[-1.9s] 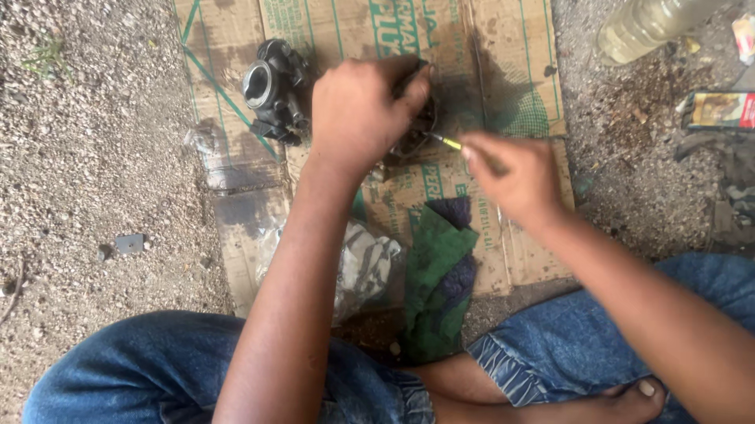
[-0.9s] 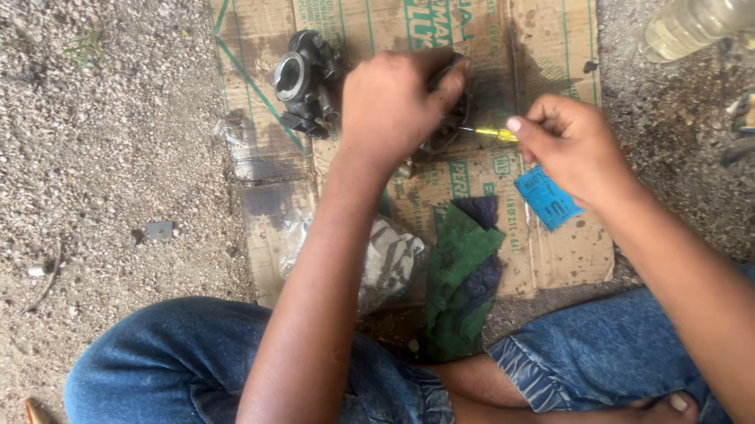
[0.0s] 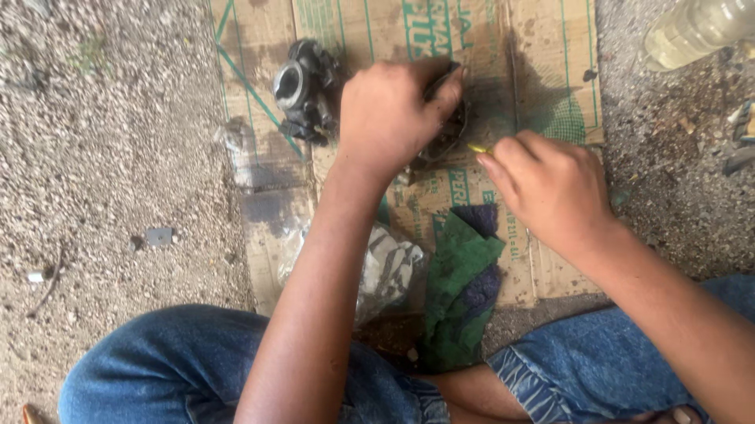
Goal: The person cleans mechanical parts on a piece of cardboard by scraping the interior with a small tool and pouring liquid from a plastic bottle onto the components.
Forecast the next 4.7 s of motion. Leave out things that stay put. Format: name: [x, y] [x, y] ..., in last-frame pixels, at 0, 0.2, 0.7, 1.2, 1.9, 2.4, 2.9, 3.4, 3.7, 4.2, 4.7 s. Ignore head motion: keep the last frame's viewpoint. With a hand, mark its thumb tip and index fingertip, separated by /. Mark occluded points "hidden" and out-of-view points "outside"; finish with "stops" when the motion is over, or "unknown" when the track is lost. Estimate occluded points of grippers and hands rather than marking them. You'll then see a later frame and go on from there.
small yellow screwdriver: [480, 150] [478, 147] [495, 141] [481, 141] [481, 150] [486, 157] [491, 154] [479, 151] [478, 148] [494, 152] [491, 150]
right hand: [479, 159]/[503, 165] [482, 160]/[508, 161] [493, 150]/[509, 143] [483, 146]/[500, 153] [487, 158]/[509, 181] [492, 166]/[507, 181] [491, 162]/[506, 159] [493, 168]/[482, 153] [491, 165]/[480, 148] [493, 154]/[482, 137] [486, 153]/[473, 140]

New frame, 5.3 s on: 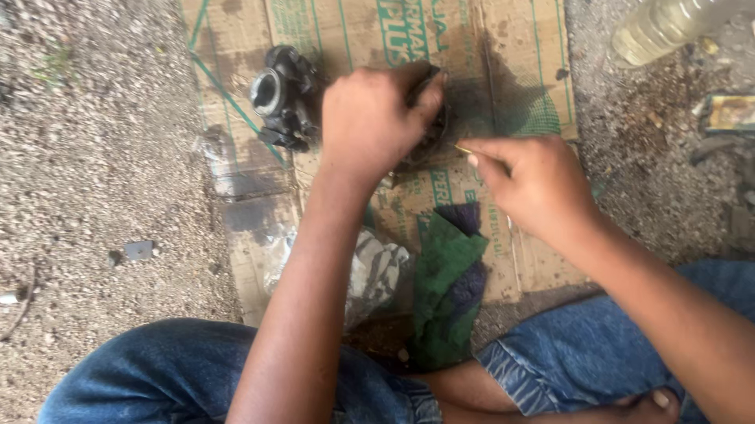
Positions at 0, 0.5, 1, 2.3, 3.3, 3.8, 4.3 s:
small yellow screwdriver: [468, 152] [456, 155] [444, 153] [455, 163] [483, 120] [480, 143] [462, 158]
left hand: [445, 85]/[429, 76] [439, 81]/[424, 77] [432, 69]/[423, 68] [429, 72]/[416, 71] [435, 74]/[426, 74] [431, 71]/[418, 74] [441, 77]/[427, 77]
right hand: [476, 160]/[466, 148] [474, 166]/[461, 155] [462, 178]/[454, 152] [459, 176]/[459, 169] [488, 114]/[490, 114] [489, 157]/[496, 149] [469, 173]/[480, 165]

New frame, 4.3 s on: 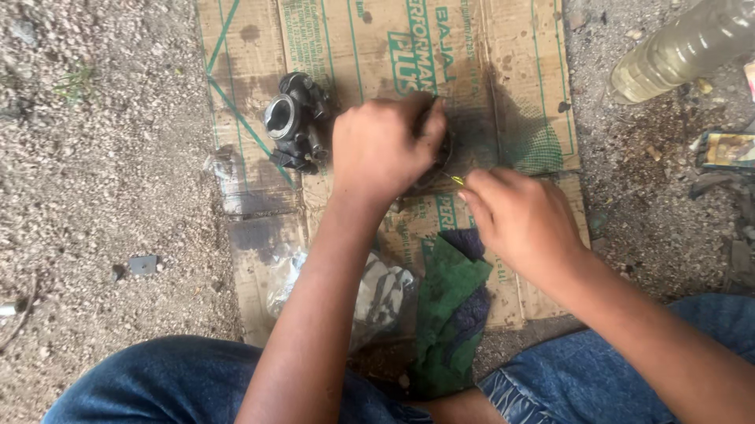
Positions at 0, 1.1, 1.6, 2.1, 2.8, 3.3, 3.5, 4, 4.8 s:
small yellow screwdriver: [460, 181] [463, 197] [465, 183] [462, 169] [457, 172] [468, 181] [456, 188] [448, 178] [450, 173]
left hand: [442, 104]/[429, 104] [436, 102]/[422, 106] [437, 104]/[423, 107] [436, 102]/[422, 107] [435, 102]/[423, 107] [438, 103]/[424, 107] [438, 102]/[424, 107] [438, 95]/[425, 101] [429, 94]/[418, 97]
right hand: [466, 196]/[477, 189] [467, 204]/[475, 202] [465, 189]/[477, 188] [473, 186]/[480, 176] [478, 191]/[476, 180] [474, 192]/[475, 178] [459, 205]/[470, 197] [464, 198]/[458, 186] [462, 185]/[461, 184]

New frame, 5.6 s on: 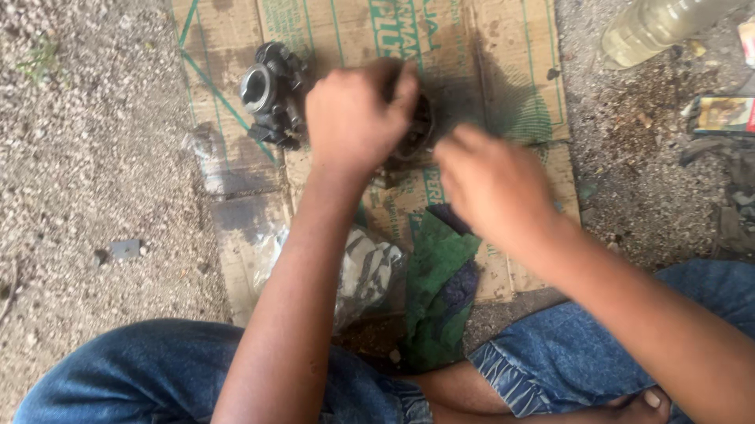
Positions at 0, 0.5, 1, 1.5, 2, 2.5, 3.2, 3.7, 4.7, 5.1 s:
small yellow screwdriver: hidden hidden hidden hidden hidden [435, 149] [455, 150] [446, 150] [453, 150] [439, 158]
left hand: [411, 66]/[399, 72] [418, 67]/[405, 74] [425, 70]/[411, 71] [429, 74]/[417, 71] [422, 78]/[404, 83] [425, 82]/[406, 87] stops
right hand: [451, 169]/[451, 166] [450, 160]/[449, 152] [457, 161]/[456, 163] [454, 172]/[450, 159] [460, 169]/[451, 168] [455, 157]/[453, 159] [461, 153]/[458, 153] [459, 159]/[459, 157] [457, 154]/[458, 155] [460, 176]/[453, 174]

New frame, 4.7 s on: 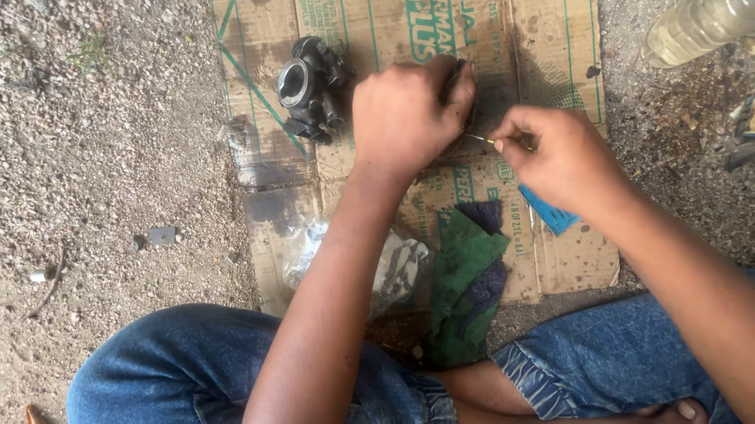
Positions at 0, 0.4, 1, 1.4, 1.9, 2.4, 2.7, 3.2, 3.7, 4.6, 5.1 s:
gray metal carburetor body with round chamber: [459, 115] [461, 116] [460, 105] [457, 106] [454, 100] [437, 122] [431, 117] [506, 174] [712, 163] hidden hidden
small yellow screwdriver: [492, 141] [477, 149] [478, 145] [479, 142] [526, 110] [585, 71] [623, 41] [534, 109] hidden hidden hidden
left hand: [472, 72]/[448, 78] [472, 72]/[450, 79] [475, 73]/[452, 75] [473, 83]/[448, 84] [470, 61]/[448, 65] [454, 65]/[436, 63] [441, 113]/[414, 58] [523, 159]/[495, 23] [489, 125]/[475, 77] [475, 115]/[468, 86] [470, 116]/[463, 92]
right hand: [497, 145]/[497, 146] [498, 168]/[491, 166] [487, 159]/[487, 160] [493, 153]/[487, 151] [481, 162]/[482, 164] [591, 78]/[588, 68] [626, 61]/[621, 51] [528, 142]/[516, 117] [699, 185]/[684, 206] [601, 130]/[594, 147] [723, 85]/[681, 104]

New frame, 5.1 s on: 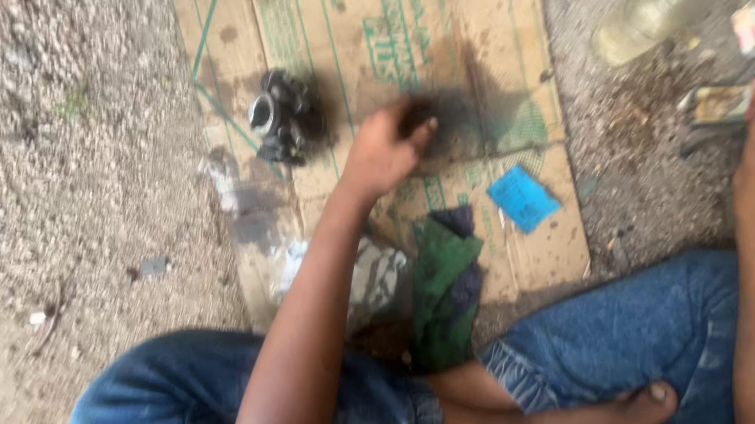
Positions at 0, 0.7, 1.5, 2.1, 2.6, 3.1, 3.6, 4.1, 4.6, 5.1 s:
gray metal carburetor body with round chamber: hidden hidden [507, 131] [468, 142] [445, 134] [457, 130] [457, 113] [449, 127] [452, 120] [460, 126]
small yellow screwdriver: hidden hidden [567, 160] [528, 141] [551, 141] [486, 157] [499, 150] [512, 145] [506, 155] [490, 135]
left hand: [431, 129]/[425, 108] [428, 124]/[425, 109] [474, 127]/[463, 104] [438, 121]/[443, 102] [435, 116]/[430, 95] [451, 115]/[434, 113] [467, 125]/[441, 103] [434, 114]/[425, 106] [452, 116]/[414, 83] [463, 118]/[411, 86]
right hand: [656, 78]/[626, 98] [605, 132]/[591, 147] [558, 113]/[531, 143] [534, 136]/[513, 146] [552, 157]/[548, 127] [498, 173]/[487, 149] [471, 185]/[485, 147] [503, 146]/[512, 133] [503, 163]/[502, 147] [503, 163]/[498, 134]

